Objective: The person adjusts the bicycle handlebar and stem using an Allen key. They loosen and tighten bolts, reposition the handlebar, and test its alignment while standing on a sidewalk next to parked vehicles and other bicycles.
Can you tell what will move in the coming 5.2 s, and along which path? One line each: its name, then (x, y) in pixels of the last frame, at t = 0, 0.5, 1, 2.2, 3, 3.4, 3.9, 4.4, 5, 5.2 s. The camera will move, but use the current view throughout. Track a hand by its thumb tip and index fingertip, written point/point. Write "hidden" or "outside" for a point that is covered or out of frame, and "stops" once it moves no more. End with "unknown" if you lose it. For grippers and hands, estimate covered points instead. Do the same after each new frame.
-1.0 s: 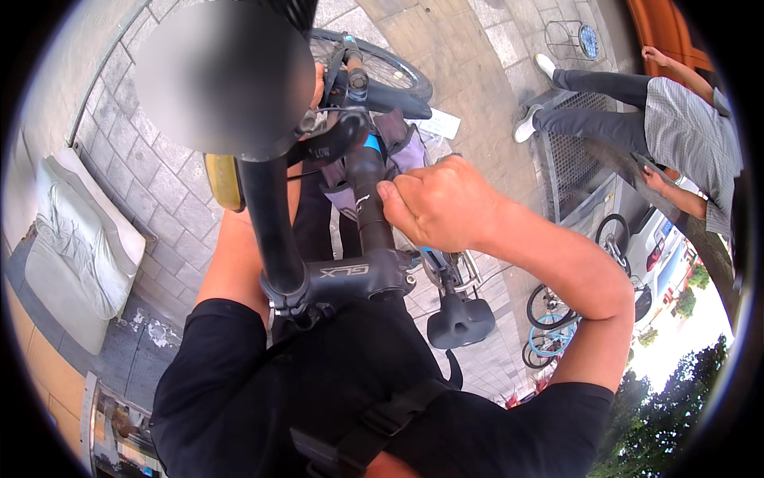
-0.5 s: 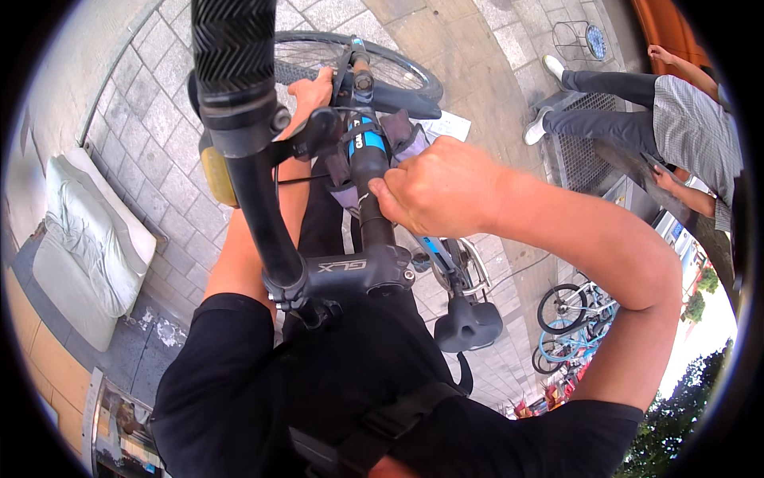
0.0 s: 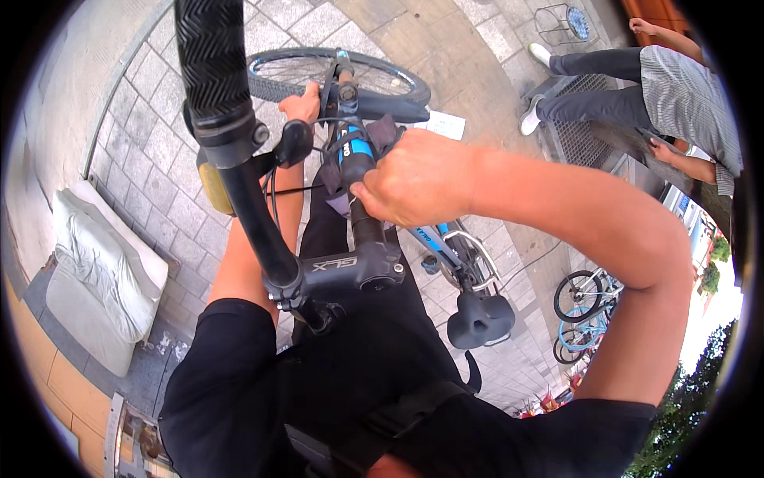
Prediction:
black and blue bicycle: (412, 227) (412, 218) (412, 218) (413, 214) (412, 218) (416, 221) (420, 219) (424, 229) stops
silver Allen key: (355, 201) hidden hidden (395, 170) (392, 178) (395, 186) (397, 175) (366, 194) (406, 176) (409, 175)
left hand: (319, 82)/(298, 100) (249, 157)/(255, 155) (244, 257)/(252, 235) (346, 264)/(262, 206) (338, 258)/(260, 212) (341, 258)/(266, 215) (350, 262)/(270, 208) (351, 266)/(270, 221) (356, 272)/(272, 224) (357, 270)/(278, 220)
right hand: (370, 192)/(407, 188) (430, 143)/(443, 172) (434, 190)/(423, 203) (412, 171)/(398, 158) (408, 177)/(394, 169) (413, 179)/(395, 172) (413, 176)/(402, 160) (373, 196)/(367, 176) (422, 177)/(416, 177) (441, 197)/(428, 177)

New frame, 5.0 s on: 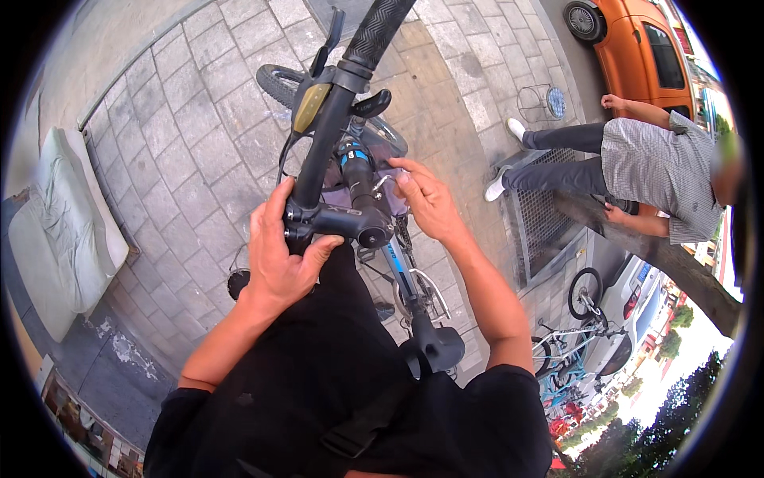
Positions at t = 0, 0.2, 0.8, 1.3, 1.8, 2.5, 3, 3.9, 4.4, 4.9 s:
black and blue bicycle: (392, 249) (393, 245) (391, 247) (392, 246) (393, 242) (397, 241) (392, 246) (395, 237) (396, 247) (405, 231)
silver Allen key: (384, 179) (388, 178) (361, 190) (370, 175) (379, 180) (381, 178) (358, 197) (377, 183) (455, 187) (493, 190)
left hand: (339, 240)/(282, 179) (340, 239)/(285, 181) (339, 239)/(284, 179) (340, 241)/(285, 181) (336, 238)/(284, 183) (338, 240)/(288, 185) (332, 240)/(282, 183) (329, 233)/(280, 177) (342, 252)/(288, 191) (324, 218)/(259, 160)
right hand: (398, 180)/(393, 182) (412, 198)/(403, 181) (362, 185)/(360, 179) (365, 160)/(365, 159) (419, 183)/(427, 198) (400, 192)/(387, 173) (357, 186)/(361, 185) (364, 163)/(350, 153) (384, 160)/(378, 160) (496, 193)/(487, 191)

